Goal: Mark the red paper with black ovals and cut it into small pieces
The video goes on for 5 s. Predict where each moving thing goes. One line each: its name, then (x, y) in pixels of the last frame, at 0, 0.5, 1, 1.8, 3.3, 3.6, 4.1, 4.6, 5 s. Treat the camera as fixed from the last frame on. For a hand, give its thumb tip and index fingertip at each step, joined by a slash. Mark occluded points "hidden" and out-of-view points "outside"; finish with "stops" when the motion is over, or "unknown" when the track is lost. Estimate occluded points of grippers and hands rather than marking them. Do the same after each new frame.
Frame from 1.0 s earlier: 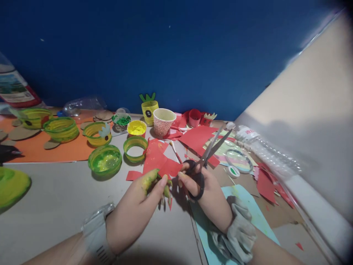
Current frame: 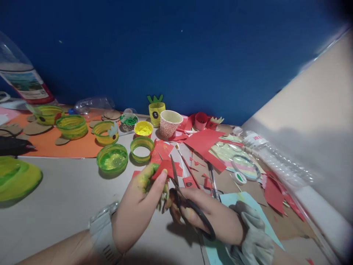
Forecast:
black-handled scissors: (178, 191) (178, 190) (180, 186) (180, 184) (178, 189) (179, 189) (179, 188) (178, 190) (179, 191)
left hand: (166, 170)/(165, 187) (167, 172)/(163, 192) (168, 175)/(163, 192) (170, 175)/(163, 194) (167, 173)/(165, 189) (166, 172)/(167, 186) (168, 174)/(167, 188) (165, 172)/(165, 188) (166, 172)/(165, 189)
right hand: (174, 212)/(176, 216) (174, 215)/(180, 216) (188, 209)/(181, 216) (188, 208)/(183, 215) (181, 211)/(183, 215) (179, 213)/(182, 214) (183, 211)/(183, 215) (181, 214)/(182, 215) (176, 219)/(181, 216)

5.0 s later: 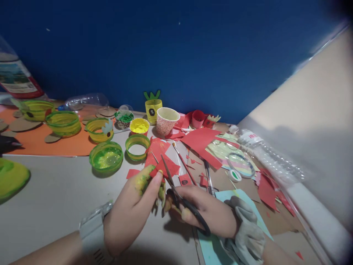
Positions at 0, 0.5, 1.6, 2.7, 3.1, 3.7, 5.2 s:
small red paper piece: (156, 173) (156, 173) (156, 172) (155, 170) (155, 170) (155, 169) (152, 166)
left hand: (161, 171)/(160, 188) (161, 171)/(158, 189) (160, 170)/(157, 187) (160, 169)/(160, 184) (159, 168)/(160, 183) (159, 168)/(158, 186) (155, 167)/(155, 187)
right hand: (171, 218)/(177, 215) (174, 219)/(175, 216) (167, 214)/(179, 214) (173, 210)/(175, 213) (174, 208)/(178, 213) (172, 208)/(177, 214) (174, 214)/(172, 215)

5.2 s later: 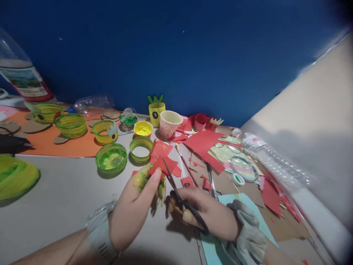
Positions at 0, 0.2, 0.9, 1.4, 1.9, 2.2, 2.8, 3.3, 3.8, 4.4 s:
small red paper piece: (156, 169) (156, 168) (158, 176) (158, 175) (161, 173) (161, 174) (161, 172) stops
left hand: (159, 170)/(159, 189) (158, 170)/(158, 192) (161, 181)/(158, 196) (161, 179)/(161, 192) (167, 178)/(170, 191) (166, 179)/(169, 194) (166, 178)/(167, 194) (167, 177)/(172, 184) (167, 177)/(171, 183) (166, 176)/(170, 181)
right hand: (178, 216)/(175, 218) (182, 217)/(175, 217) (182, 231)/(172, 223) (182, 227)/(181, 224) (179, 221)/(181, 215) (176, 226)/(182, 218) (177, 223)/(180, 218) (179, 218)/(181, 214) (178, 217)/(181, 215) (179, 214)/(180, 216)

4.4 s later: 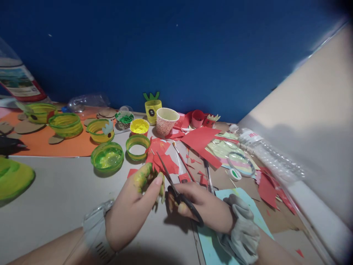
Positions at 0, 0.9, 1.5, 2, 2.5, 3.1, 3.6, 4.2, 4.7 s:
left hand: (162, 172)/(165, 178) (152, 165)/(155, 175) (154, 178)/(150, 175) (156, 171)/(159, 182) (155, 171)/(160, 177) (156, 166)/(155, 184) (158, 165)/(155, 181) (159, 167)/(153, 185) (155, 167)/(154, 182)
right hand: (174, 210)/(176, 212) (163, 199)/(171, 205) (169, 210)/(181, 205) (171, 210)/(169, 212) (169, 208)/(171, 211) (170, 208)/(169, 212) (175, 205)/(174, 211) (176, 200)/(174, 211) (169, 203)/(175, 210)

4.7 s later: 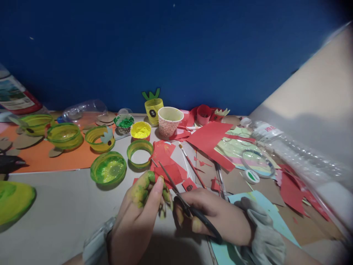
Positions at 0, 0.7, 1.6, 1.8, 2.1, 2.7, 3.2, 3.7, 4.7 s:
left hand: (160, 180)/(160, 197) (163, 179)/(160, 199) (158, 179)/(160, 185) (159, 179)/(161, 186) stops
right hand: (181, 229)/(187, 227) (183, 225)/(187, 226) (181, 224)/(184, 225) (180, 222)/(185, 225) (182, 220)/(186, 224) (179, 220)/(184, 224) (180, 220)/(185, 224) (179, 220)/(187, 226) (176, 221)/(189, 225)

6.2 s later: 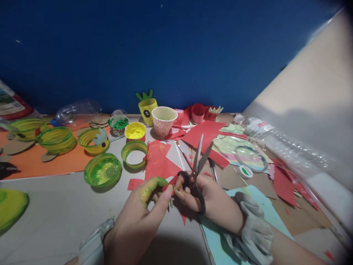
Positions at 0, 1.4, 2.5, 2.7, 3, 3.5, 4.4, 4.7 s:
black-handled scissors: (194, 175) (195, 167) (175, 190) (175, 191) stops
small red paper piece: (170, 184) (167, 183) (157, 178) (156, 177) (157, 177) (154, 182) (151, 183) (150, 183)
left hand: (169, 186)/(171, 191) (163, 185)/(165, 188) (160, 176)/(158, 190) (159, 177)/(158, 192) (156, 179)/(158, 191) (161, 180)/(164, 190) (160, 181)/(160, 197) (158, 181)/(160, 193)
right hand: (170, 200)/(179, 198) (182, 188)/(181, 191) (174, 224)/(177, 218) (174, 225)/(178, 219) (174, 224)/(180, 218) (173, 230)/(185, 219) (173, 227)/(191, 216) (174, 227)/(191, 215)

